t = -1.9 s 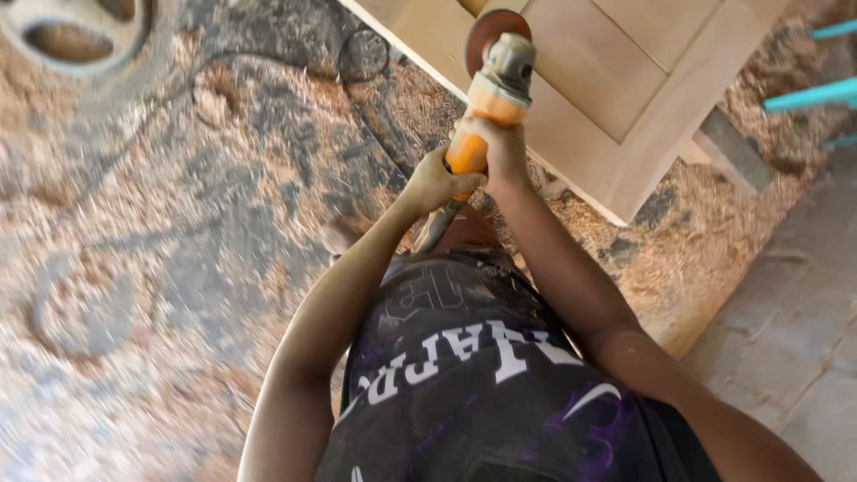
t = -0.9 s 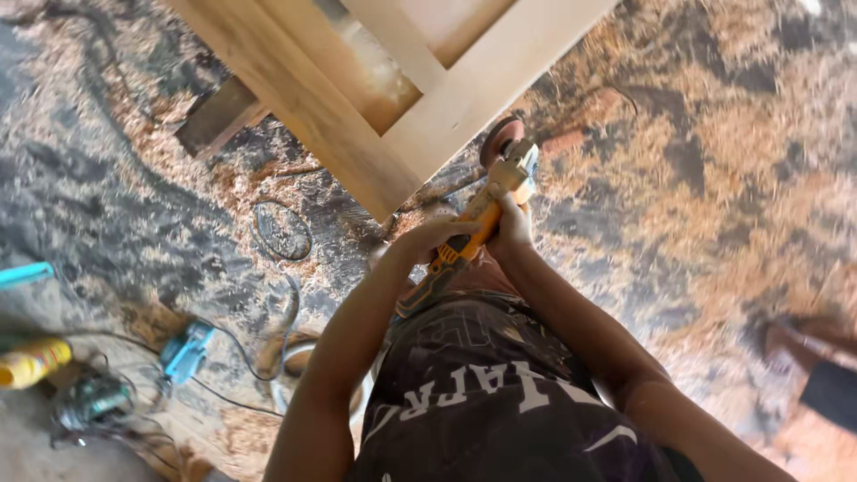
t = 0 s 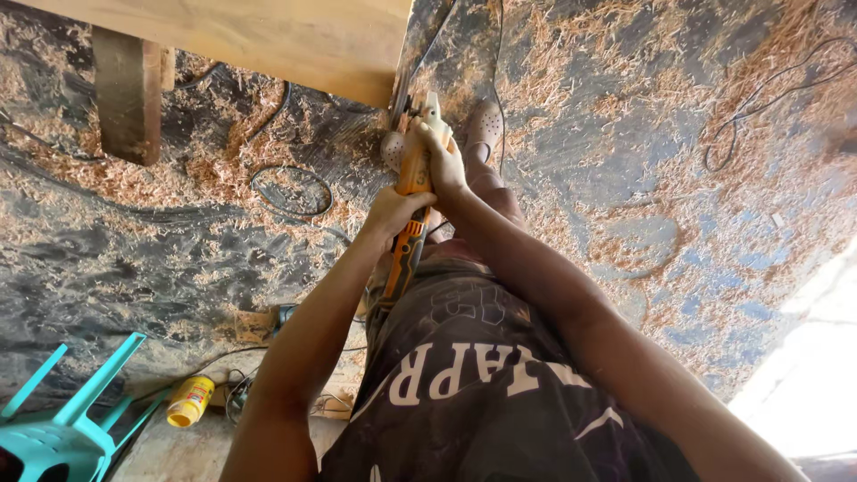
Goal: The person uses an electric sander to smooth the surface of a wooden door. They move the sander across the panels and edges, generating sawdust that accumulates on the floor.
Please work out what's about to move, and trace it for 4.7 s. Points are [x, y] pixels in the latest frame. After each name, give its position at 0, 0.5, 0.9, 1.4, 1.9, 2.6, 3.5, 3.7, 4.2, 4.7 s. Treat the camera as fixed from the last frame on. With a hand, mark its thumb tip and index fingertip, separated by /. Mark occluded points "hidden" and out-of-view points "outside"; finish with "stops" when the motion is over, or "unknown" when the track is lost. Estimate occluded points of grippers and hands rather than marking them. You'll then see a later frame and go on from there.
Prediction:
orange electric disc sander: [415, 181] [420, 139] [444, 44] [430, 103] [413, 156] [431, 86] [411, 170] [422, 130] [456, 12] outside
left hand: [432, 199]/[429, 202] [439, 150]/[436, 155] [467, 57]/[461, 71] [451, 114]/[447, 126] [434, 167]/[431, 175] [451, 94]/[448, 109] [430, 174]/[427, 186] [441, 133]/[439, 146] [481, 9]/[475, 35] outside
right hand: [425, 124]/[423, 122] [429, 75]/[422, 84] outside [440, 40]/[434, 50] [424, 93]/[417, 98] [445, 20]/[439, 30] [418, 109]/[411, 114] [430, 71]/[421, 78] outside outside

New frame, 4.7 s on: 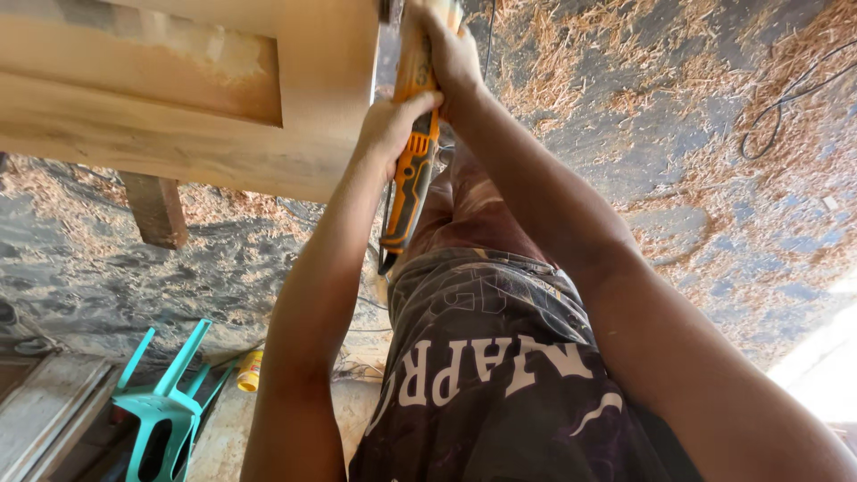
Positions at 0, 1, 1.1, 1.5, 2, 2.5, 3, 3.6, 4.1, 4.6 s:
orange electric disc sander: [416, 91] [414, 93] [418, 73] outside outside [415, 70] [412, 114] outside outside outside
left hand: [436, 95]/[434, 112] [434, 98]/[433, 115] [439, 74]/[438, 96] outside/[458, 13] outside [437, 78]/[436, 97] [430, 116]/[429, 130] outside outside outside
right hand: [424, 10]/[420, 21] [418, 17]/[412, 32] outside/[417, 10] outside outside outside/[417, 2] [417, 33]/[413, 44] outside outside outside

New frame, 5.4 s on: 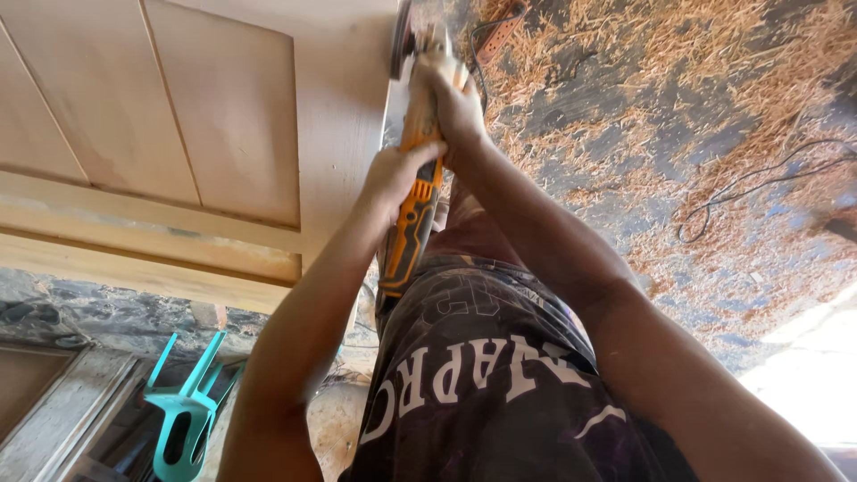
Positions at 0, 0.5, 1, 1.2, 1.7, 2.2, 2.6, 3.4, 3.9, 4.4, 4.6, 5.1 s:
orange electric disc sander: [422, 139] [424, 123] [433, 86] [419, 149] [433, 82] [418, 157] [409, 197] [424, 128] [417, 164] [391, 276] [391, 279] [410, 191]
left hand: [439, 147]/[436, 170] [445, 130]/[443, 150] [453, 92]/[448, 115] [441, 148]/[440, 165] [457, 82]/[451, 107] [436, 167]/[434, 176] [427, 206]/[425, 215] [445, 132]/[441, 150] [433, 174]/[429, 187] [403, 287]/[403, 290] [403, 289]/[403, 292] [426, 200]/[424, 210]
right hand: [430, 74]/[431, 81] [433, 52]/[433, 59] [443, 6]/[437, 18] [425, 74]/[430, 80] outside/[440, 6] [424, 92]/[421, 93] [416, 138]/[411, 137] [433, 50]/[427, 56] [423, 101]/[423, 104] [395, 235]/[390, 234] [394, 238]/[389, 232] [415, 132]/[414, 138]

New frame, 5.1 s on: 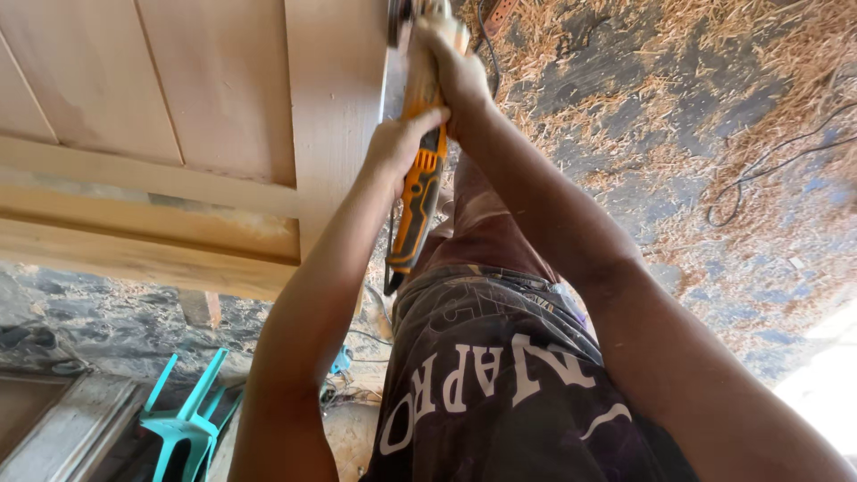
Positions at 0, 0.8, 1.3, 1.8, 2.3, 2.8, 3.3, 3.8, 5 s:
orange electric disc sander: [424, 112] [401, 243] [391, 290] [409, 194] [409, 198] [391, 305] [381, 350] [432, 350] [443, 275]
left hand: [445, 113]/[442, 133] [414, 252]/[415, 258] [402, 300]/[403, 302] [424, 203]/[423, 213] [425, 206]/[423, 216] [401, 312]/[402, 313] [392, 360]/[391, 362] [448, 368]/[442, 348] [458, 288]/[467, 254]
right hand: [429, 37]/[426, 57] [394, 204]/[395, 208] [383, 259]/[386, 256] [400, 152]/[404, 156] [401, 156]/[402, 158] [383, 275]/[386, 272] [376, 325]/[378, 320] [422, 343]/[427, 327] [447, 310]/[439, 291]

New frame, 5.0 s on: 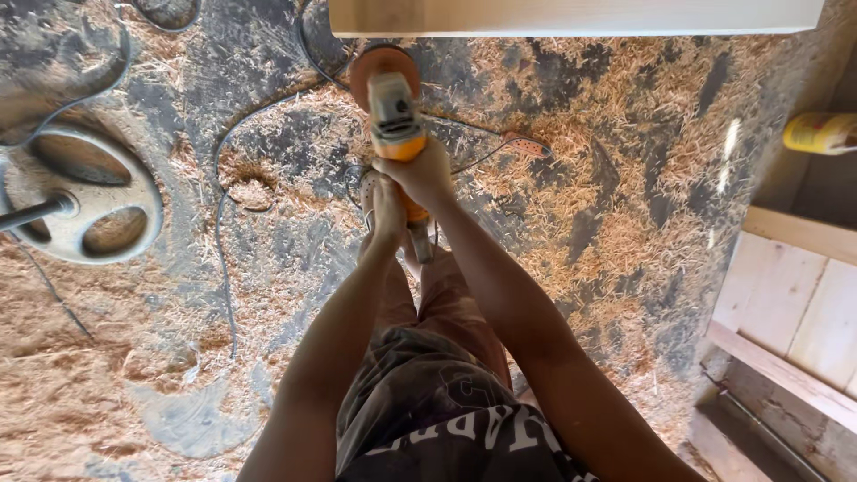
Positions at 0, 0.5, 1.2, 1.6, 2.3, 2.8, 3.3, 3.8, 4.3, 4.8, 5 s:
orange electric disc sander: [402, 145] [375, 122] [555, 120] [684, 114] [791, 162] outside outside outside outside outside outside
black power cord: [475, 161] [475, 161] [475, 161] [475, 161] [475, 161] [475, 161] [681, 155] [643, 169] [702, 44] [817, 21] [744, 64]
left hand: [382, 173]/[402, 171] [355, 156]/[375, 151] [525, 143]/[525, 151] [661, 131]/[639, 156] [706, 98]/[695, 47] [643, 102]/[623, 57] [710, 170]/[689, 162] [672, 218]/[655, 218] [773, 96]/[765, 109] outside outside
right hand: [379, 165]/[394, 145] [350, 140]/[371, 116] [551, 126]/[559, 116] [675, 114]/[682, 108] [815, 143]/[813, 136] outside outside outside outside outside outside

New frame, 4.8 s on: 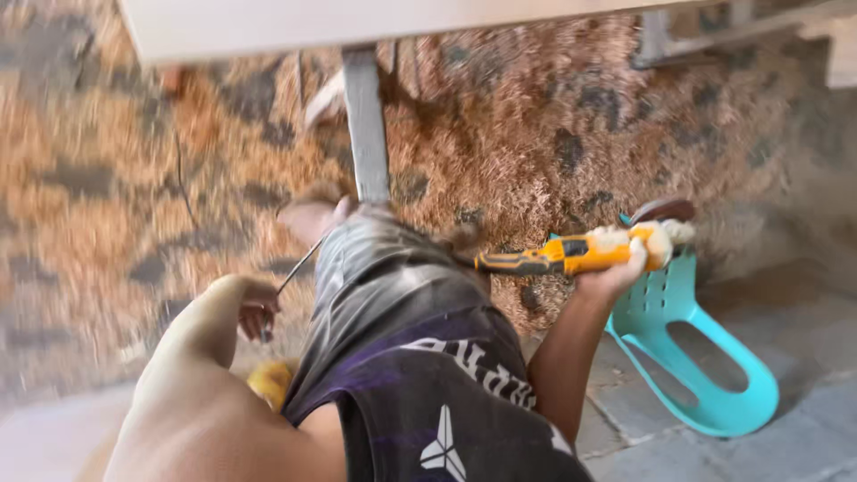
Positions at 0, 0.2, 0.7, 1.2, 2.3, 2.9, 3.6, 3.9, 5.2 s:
orange electric disc sander: [592, 250] [634, 209] [630, 103] [519, 39] outside outside [487, 0] [431, 17] outside
black power cord: [301, 264] [236, 192] [401, 235] [466, 148] stops
left hand: [285, 310]/[276, 332] [377, 371]/[376, 393] [426, 284]/[421, 283] [502, 65]/[522, 66] outside/[708, 31] outside/[634, 29] [472, 13]/[500, 40] [418, 28]/[433, 44] outside/[677, 41]
right hand: [640, 241]/[626, 232] [679, 189]/[657, 190] [643, 74]/[627, 71] [509, 30]/[509, 21] outside outside outside [416, 12]/[419, 8] outside

